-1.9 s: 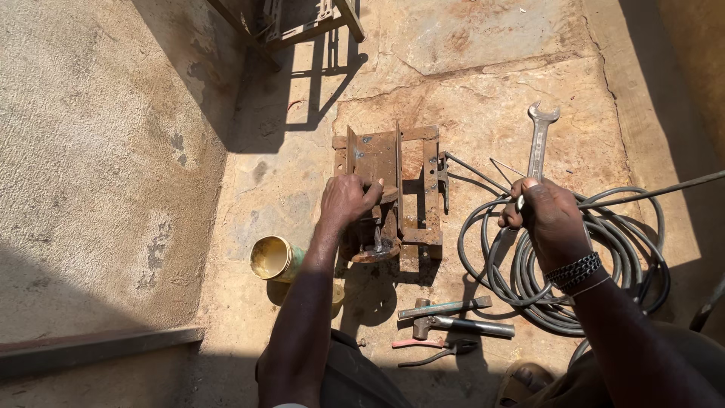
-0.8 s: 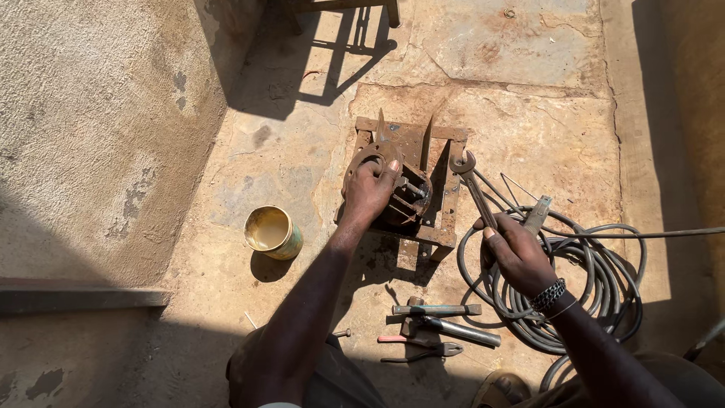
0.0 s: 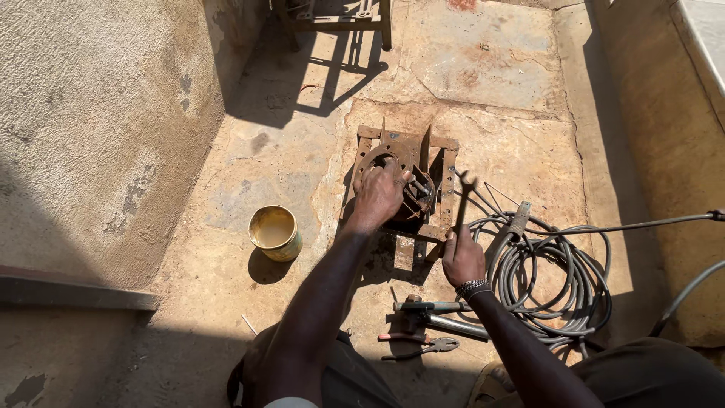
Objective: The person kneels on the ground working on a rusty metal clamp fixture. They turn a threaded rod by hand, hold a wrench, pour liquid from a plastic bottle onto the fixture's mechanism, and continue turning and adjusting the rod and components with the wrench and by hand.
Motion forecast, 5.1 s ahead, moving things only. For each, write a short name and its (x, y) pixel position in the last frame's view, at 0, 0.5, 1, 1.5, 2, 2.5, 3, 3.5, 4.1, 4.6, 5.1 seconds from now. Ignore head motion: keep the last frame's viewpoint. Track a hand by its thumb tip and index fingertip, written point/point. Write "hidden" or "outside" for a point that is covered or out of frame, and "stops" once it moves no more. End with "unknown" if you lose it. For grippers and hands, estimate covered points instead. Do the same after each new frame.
steel open-ended wrench: (460, 215) (502, 208) (521, 191) (473, 185) (481, 196) (496, 163) (452, 198) (508, 199) (505, 182) (444, 217) (520, 201)
left hand: (407, 175)/(391, 161) (400, 185)/(394, 163) (404, 162)/(394, 156) (399, 144)/(393, 165) (392, 137)/(384, 166) (393, 140)/(383, 149) (392, 160)/(386, 141) (398, 156)/(390, 150) (396, 157)/(388, 148) (398, 156)/(389, 144) (397, 163)/(386, 151)
right hand: (460, 230)/(462, 233) (481, 221)/(471, 218) (497, 205)/(486, 205) (495, 200)/(486, 200) (483, 191)/(473, 192) (500, 187)/(494, 190) (482, 212)/(477, 211) (496, 201)/(485, 201) (491, 204)/(485, 210) (452, 233)/(456, 233) (480, 215)/(467, 220)

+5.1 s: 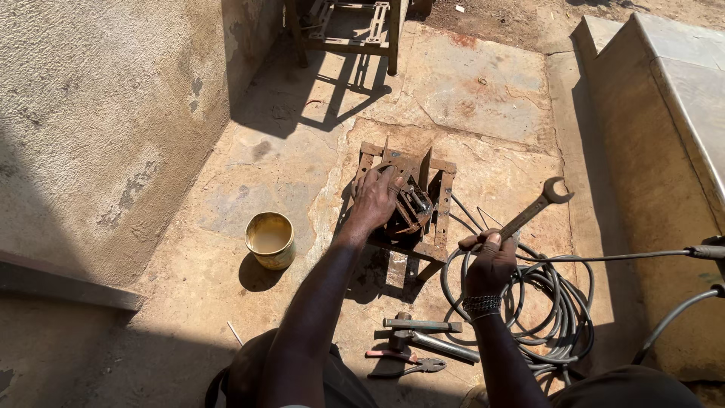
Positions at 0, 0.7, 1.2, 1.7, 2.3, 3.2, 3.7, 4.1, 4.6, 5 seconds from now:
steel open-ended wrench: (518, 221) (443, 215) (498, 208) (467, 229) (474, 224) (513, 209) (474, 222) (472, 208) (441, 244) (454, 257)
rusty round-flanged clamp fixture with threaded rod: (401, 202) (399, 203) (400, 202) (403, 204) (400, 200) (409, 191) (407, 192) (407, 192) (398, 186) (397, 196)
rusty metal stand with channel top: (404, 204) (404, 204) (404, 204) (404, 204) (404, 204) (404, 204) (405, 204) (401, 203) (404, 210) (403, 220)
left hand: (401, 178)/(391, 166) (399, 178)/(391, 168) (402, 182)/(391, 167) (416, 190)/(390, 173) (427, 173)/(406, 169) (426, 181)/(395, 160) (369, 196)/(359, 205) (352, 214)/(337, 245) (349, 179)/(334, 189) (344, 181)/(335, 192)
right hand: (479, 232)/(466, 236) (459, 228)/(457, 233) (476, 213)/(469, 216) (474, 246)/(471, 246) (488, 233)/(485, 228) (504, 223)/(500, 218) (468, 222)/(464, 222) (458, 204)/(460, 207) (431, 240)/(430, 243) (444, 250)/(444, 251)

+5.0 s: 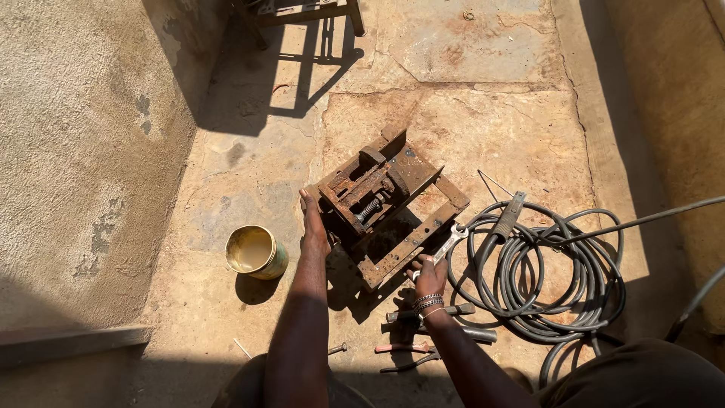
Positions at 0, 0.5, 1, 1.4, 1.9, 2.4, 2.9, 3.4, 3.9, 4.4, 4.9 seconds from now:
steel open-ended wrench: (441, 252) (440, 162) (405, 208) (397, 213) (395, 215) (401, 217) stops
rusty round-flanged clamp fixture with threaded rod: (366, 193) (363, 198) (357, 204) (348, 203) (344, 204) (366, 198) (370, 195) (369, 196) (366, 197) (362, 200) (367, 195)
left hand: (301, 189)/(303, 196) (325, 194)/(310, 182) (340, 187)/(330, 167) (329, 190)/(318, 171) (333, 192)/(322, 174) (385, 167)/(358, 145) (403, 154)/(362, 141) (390, 141)/(369, 158) (368, 129)/(353, 142) (362, 131)/(356, 164) (359, 123)/(353, 153)
right hand: (428, 245)/(428, 246) (435, 172)/(434, 172) (417, 207)/(430, 216) (415, 208)/(431, 220) (409, 220)/(420, 222) (408, 217)/(422, 226) (400, 248)/(416, 238) (405, 252)/(419, 244) (406, 249)/(418, 240) (411, 245)/(417, 237) (414, 248)/(417, 240)

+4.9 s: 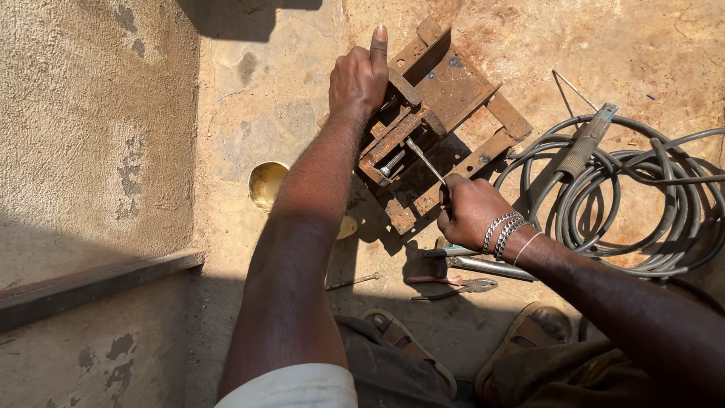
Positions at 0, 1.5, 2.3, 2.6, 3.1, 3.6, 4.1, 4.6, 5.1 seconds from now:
steel open-ended wrench: (437, 175) (449, 201) (449, 191) (448, 192) (448, 198) stops
steel chisel with teal paint: (467, 249) (468, 250) (533, 175) (532, 142) (610, 110) (691, 81) outside outside (713, 121)
left hand: (377, 32)/(372, 77) (442, 214)/(458, 201) (466, 175)/(478, 167) (486, 186)/(471, 182) (481, 189)/(469, 186) (479, 186)/(468, 186) (469, 181)/(465, 185) (479, 191)/(466, 183) (473, 186)/(461, 186)
right hand: (445, 213)/(451, 202) (469, 275)/(458, 255) (541, 219)/(535, 200) (531, 177)/(521, 160) (567, 177)/(563, 173) (606, 165)/(605, 177) (623, 146)/(617, 162) (627, 163)/(614, 170) (573, 187)/(564, 194)

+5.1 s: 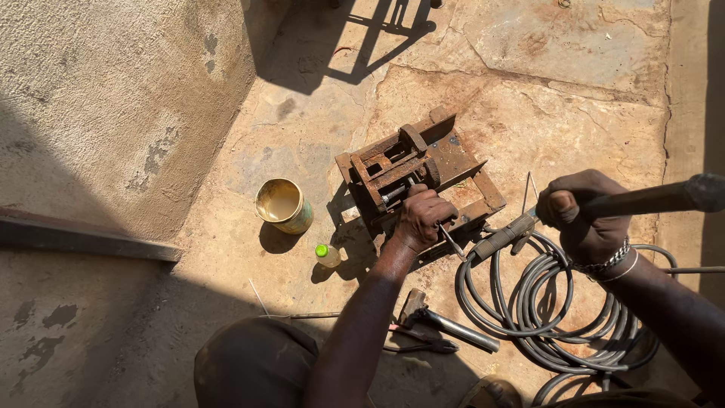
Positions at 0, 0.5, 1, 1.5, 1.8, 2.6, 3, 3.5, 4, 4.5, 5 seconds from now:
steel open-ended wrench: (437, 222) (437, 222) (438, 230) (455, 225) (428, 241) (459, 218) (456, 166) (440, 151) (463, 159) (489, 212) (443, 207)
steel chisel with teal paint: (629, 203) (625, 211) (606, 213) (507, 305) (456, 301) (448, 299) stops
left hand: (457, 214)/(447, 216) (453, 208)/(445, 216) (444, 215)/(446, 226) (444, 219)/(455, 221) (430, 241)/(451, 243) (421, 184)/(418, 139) (410, 187)/(386, 142) (396, 173)/(392, 133) (393, 162)/(386, 145) (378, 176)/(378, 173) (370, 177)/(378, 172)
right hand: (530, 202)/(524, 207) (538, 198)/(542, 220) (552, 219)/(549, 211) (532, 328)/(535, 319) (465, 327)/(465, 318) (468, 230)/(458, 228) (444, 178)/(446, 171) (429, 177)/(430, 168) (459, 180)/(460, 183) (464, 213)/(463, 210) (440, 219)/(440, 217)

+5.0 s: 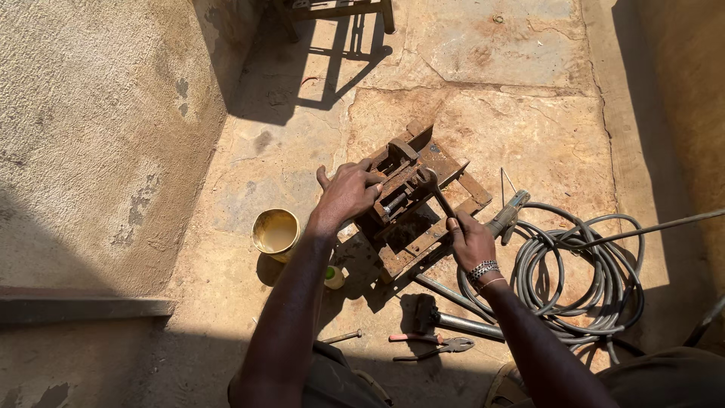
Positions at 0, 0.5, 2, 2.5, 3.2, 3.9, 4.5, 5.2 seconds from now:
steel open-ended wrench: (445, 207) (463, 210) (510, 183) (540, 167) (529, 172) (528, 173) (524, 176) (529, 162)
rusty round-flanged clamp fixture with threaded rod: (393, 184) (392, 183) (378, 188) stops
small plastic bottle with green cap: (333, 277) (333, 277) (334, 271) (340, 249) hidden hidden hidden (332, 271)
left hand: (377, 189)/(382, 184) (378, 190)/(384, 183) (356, 262)/(338, 254) (372, 257)/(372, 218) (436, 172)/(426, 179) (455, 172)/(443, 184) (444, 177)/(438, 185) (362, 271)/(339, 257)
right hand: (445, 219)/(444, 217) (460, 212)/(456, 213) (519, 195)/(531, 208) (554, 184)/(555, 195) (542, 186)/(541, 197) (540, 187)/(542, 196) (537, 191)/(539, 200) (541, 179)/(542, 188)

